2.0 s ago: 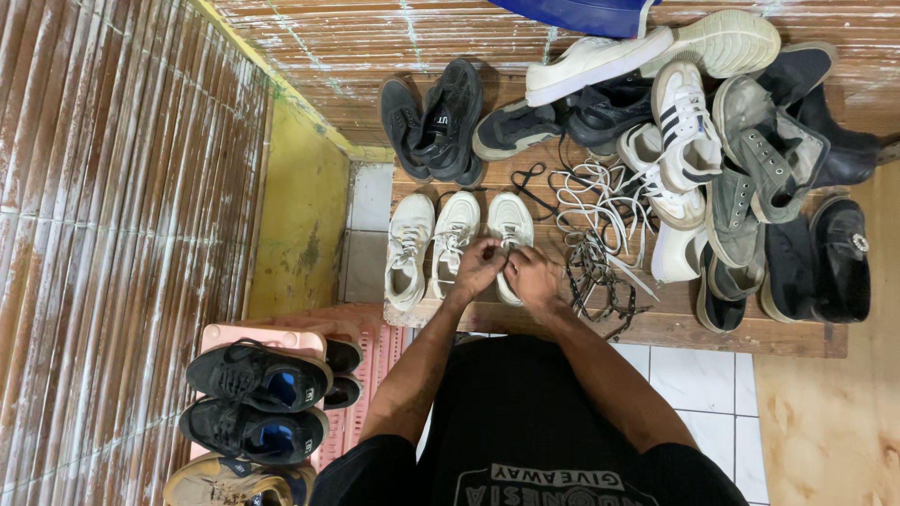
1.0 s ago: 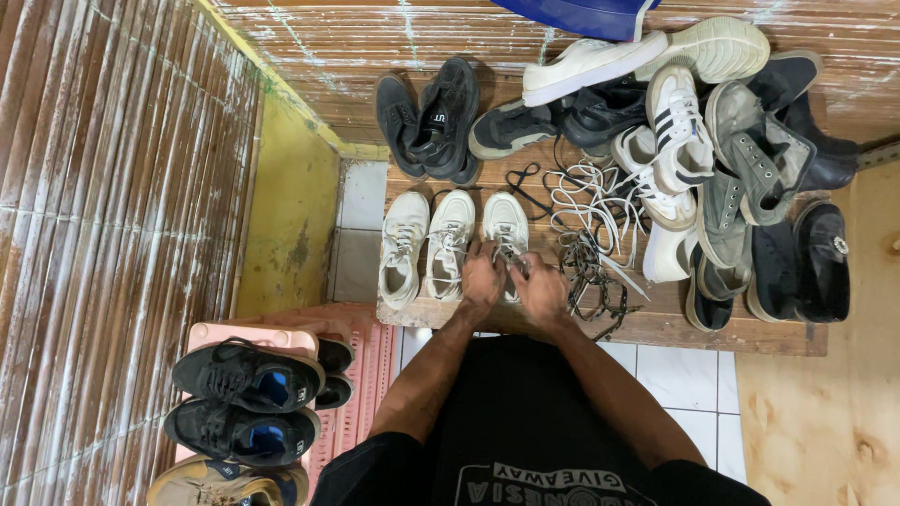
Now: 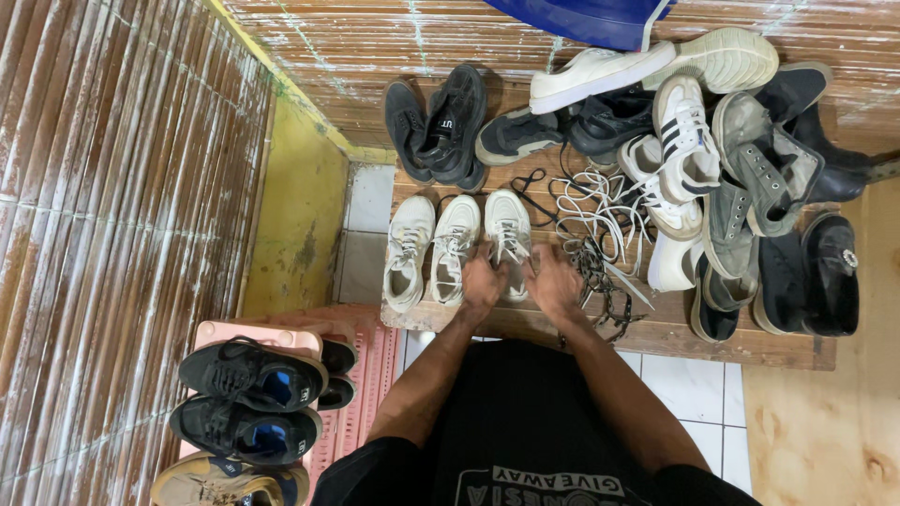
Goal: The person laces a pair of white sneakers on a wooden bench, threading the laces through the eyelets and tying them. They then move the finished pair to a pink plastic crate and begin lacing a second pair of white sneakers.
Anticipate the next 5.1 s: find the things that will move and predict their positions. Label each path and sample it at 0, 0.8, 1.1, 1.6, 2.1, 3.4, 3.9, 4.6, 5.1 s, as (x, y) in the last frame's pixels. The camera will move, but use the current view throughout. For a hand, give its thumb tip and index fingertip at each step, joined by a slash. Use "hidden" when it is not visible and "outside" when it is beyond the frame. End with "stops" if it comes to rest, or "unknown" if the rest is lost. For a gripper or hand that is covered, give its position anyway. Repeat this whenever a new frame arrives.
white lace-up sneaker: (508, 239) (509, 258) (509, 258) (509, 258) (509, 258) (510, 236) (508, 234) (511, 242) (512, 245)
white shoelace: (512, 249) (516, 238) (512, 230) (514, 223) (515, 238) (514, 243) (511, 240) (544, 241) (518, 244)
left hand: (505, 262)/(490, 240) (442, 261)/(438, 226) (487, 237)/(497, 230) (519, 231)/(518, 201) (522, 230)/(533, 222) (526, 252)/(522, 256) (520, 250)/(522, 250) (509, 274)/(497, 236) (496, 257)/(498, 249)
right hand: (525, 264)/(536, 254) (537, 240)/(534, 237) (538, 215)/(538, 198) (528, 204)/(513, 181) (523, 212)/(516, 177) (535, 251)/(534, 246) (533, 249)/(528, 244) (707, 178)/(705, 181) (614, 210)/(622, 197)

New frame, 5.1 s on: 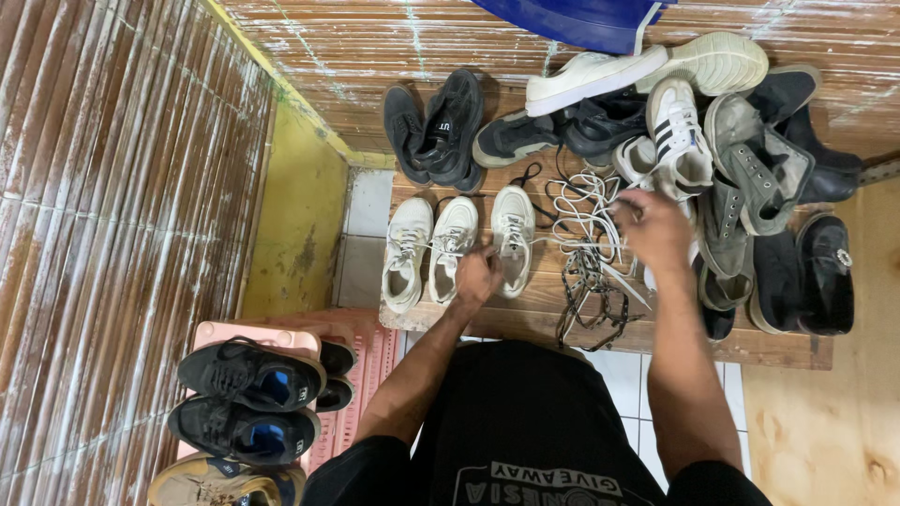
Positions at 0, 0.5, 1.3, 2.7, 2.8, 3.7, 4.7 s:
left hand: (496, 255)/(498, 246) (491, 250)/(493, 248) (501, 264)/(505, 263) (509, 251)/(506, 245) (509, 247)/(504, 238) (518, 277)/(499, 264) (520, 252)/(522, 250)
right hand: (612, 205)/(620, 192) (536, 245)/(540, 243) (534, 268)/(540, 261) (532, 253)/(532, 250) (534, 254)/(534, 247) (527, 252)/(525, 246) (527, 253)/(524, 241)

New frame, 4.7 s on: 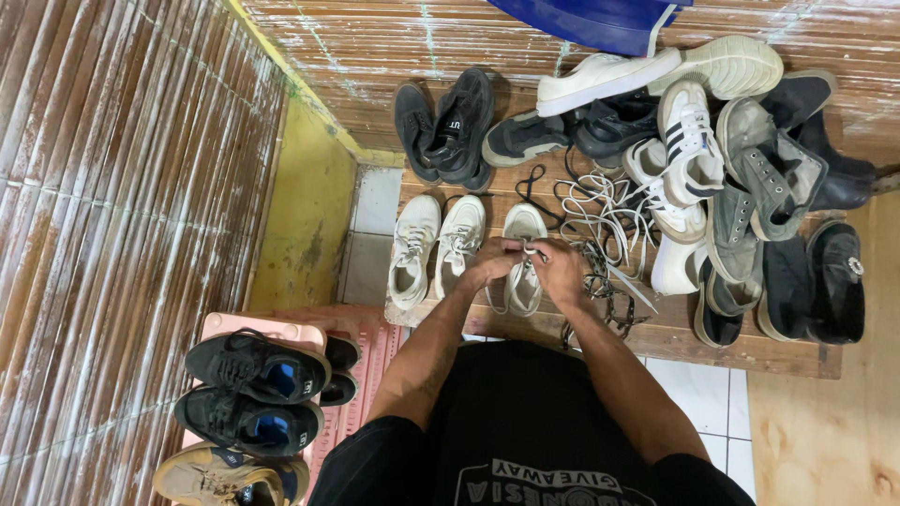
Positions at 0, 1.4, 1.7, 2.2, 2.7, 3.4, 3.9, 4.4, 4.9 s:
white shoelace: (523, 253) (522, 247) (524, 249) (523, 246) (539, 234) (526, 248) stops
left hand: (526, 254)/(528, 252) (481, 230)/(483, 228) (481, 226)/(486, 232) (505, 223)/(515, 227) (538, 238)/(544, 219) (513, 250)/(520, 249) (525, 254)/(523, 254) (521, 250)/(519, 256) (515, 250)/(514, 245)
right hand: (533, 254)/(530, 243) (549, 265)/(550, 266) (552, 266)/(552, 268) (532, 251)/(532, 247) (524, 259)/(530, 254) (531, 255)/(530, 257) (530, 261)/(529, 254) (530, 254)/(532, 240) (538, 253)/(538, 245)

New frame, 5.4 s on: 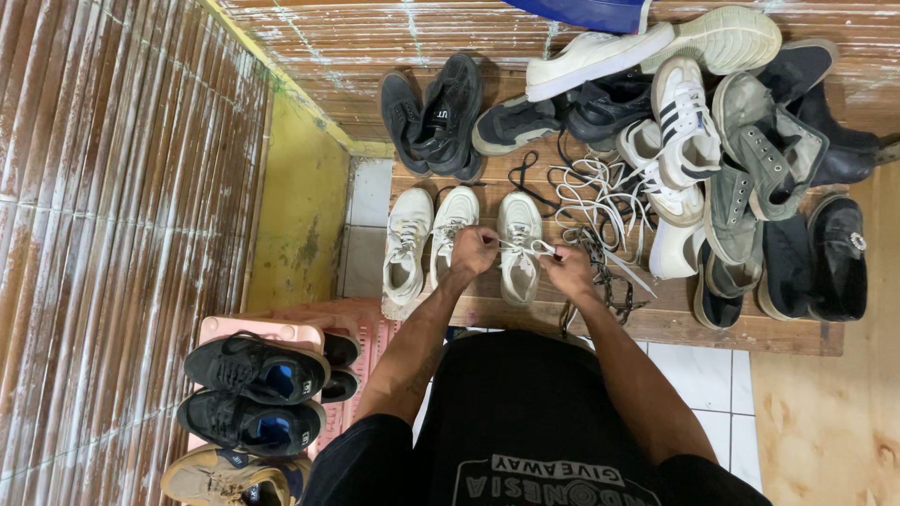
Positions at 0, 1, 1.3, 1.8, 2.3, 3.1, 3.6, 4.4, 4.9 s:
white lace-up sneaker: (519, 249) (518, 247) (510, 244) (492, 246) (491, 250) (496, 247) (494, 247) (445, 280) (407, 402)
white lace-up sneaker: (451, 229) (451, 229) (451, 229) (429, 234) (433, 240) (430, 244) (413, 259) (325, 427) outside
white shoelace: (522, 249) (492, 247) (492, 247) (492, 247) (492, 247) hidden hidden hidden hidden
left hand: (494, 242)/(498, 239) (513, 271)/(502, 254) (503, 270)/(495, 258) (464, 296)/(453, 272) (464, 301)/(459, 276) (460, 271)/(453, 279) (471, 288)/(448, 284) (449, 347)/(412, 341) (441, 445)/(420, 450)
right hand: (538, 260)/(545, 254) (537, 270)/(541, 248) (528, 263)/(530, 243) (513, 268)/(516, 251) (504, 271)/(512, 254) (495, 283)/(498, 281) (505, 291)/(509, 281) (487, 322)/(492, 288) (463, 403)/(451, 376)

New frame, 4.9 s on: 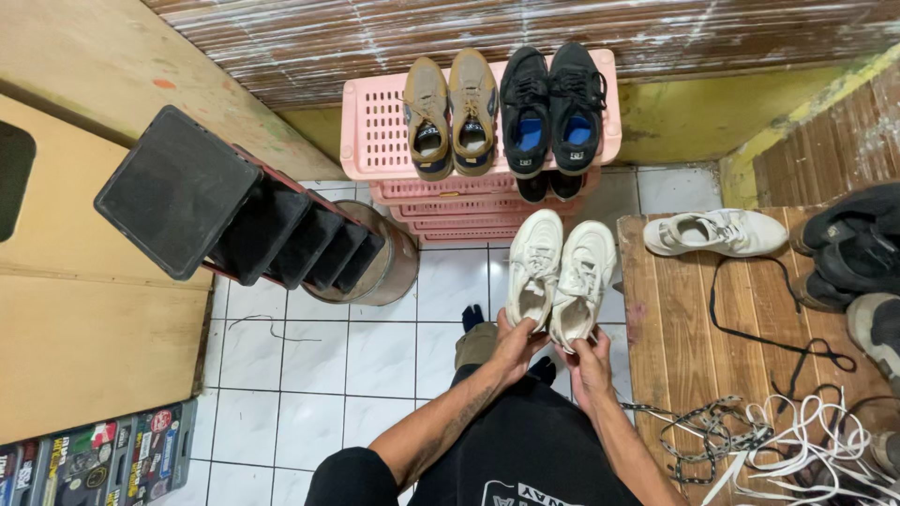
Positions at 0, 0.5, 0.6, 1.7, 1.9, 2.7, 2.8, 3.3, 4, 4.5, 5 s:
white lace-up sneaker: (582, 284) (500, 269) (496, 257) (467, 194) (466, 184) (464, 183) (462, 182) (458, 181) (462, 186) (465, 187) (482, 204)
white lace-up sneaker: (533, 270) (460, 265) (456, 254) (442, 199) (441, 189) (436, 187) (435, 186) (433, 187) (434, 189) (435, 191) (449, 206)
left hand: (535, 323)/(516, 302) (468, 301)/(459, 297) (462, 288)/(455, 283) (446, 188)/(444, 186) (443, 184)/(432, 179) (429, 179)/(425, 177) (429, 175)/(423, 174) (427, 178)/(424, 179) (425, 176)/(427, 176) (425, 175)/(427, 174) (430, 190)/(428, 188)
right hand: (574, 338)/(588, 321) (504, 311)/(512, 299) (499, 297)/(507, 287) (475, 187)/(474, 185) (476, 179)/(478, 177) (478, 174)/(479, 172) (477, 174)/(477, 172) (470, 176)/(471, 175) (473, 178)/(472, 178) (475, 178)/(474, 176) (486, 211)/(487, 214)

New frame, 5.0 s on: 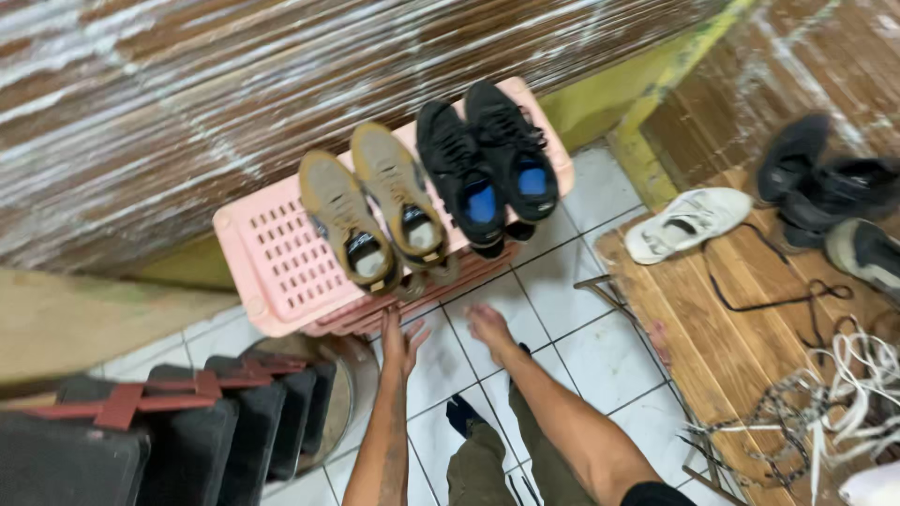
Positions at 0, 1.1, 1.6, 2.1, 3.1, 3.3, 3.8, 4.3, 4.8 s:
off-white knit sneaker: (688, 225) (688, 225) (821, 252) outside outside outside outside outside outside
left hand: (394, 310)/(391, 303) (817, 318)/(792, 287) (782, 292)/(772, 272) outside (885, 395)/outside outside (884, 393)/(879, 366) outside/(898, 356) outside
right hand: (467, 311)/(468, 309) (894, 438)/outside outside outside outside outside outside outside outside

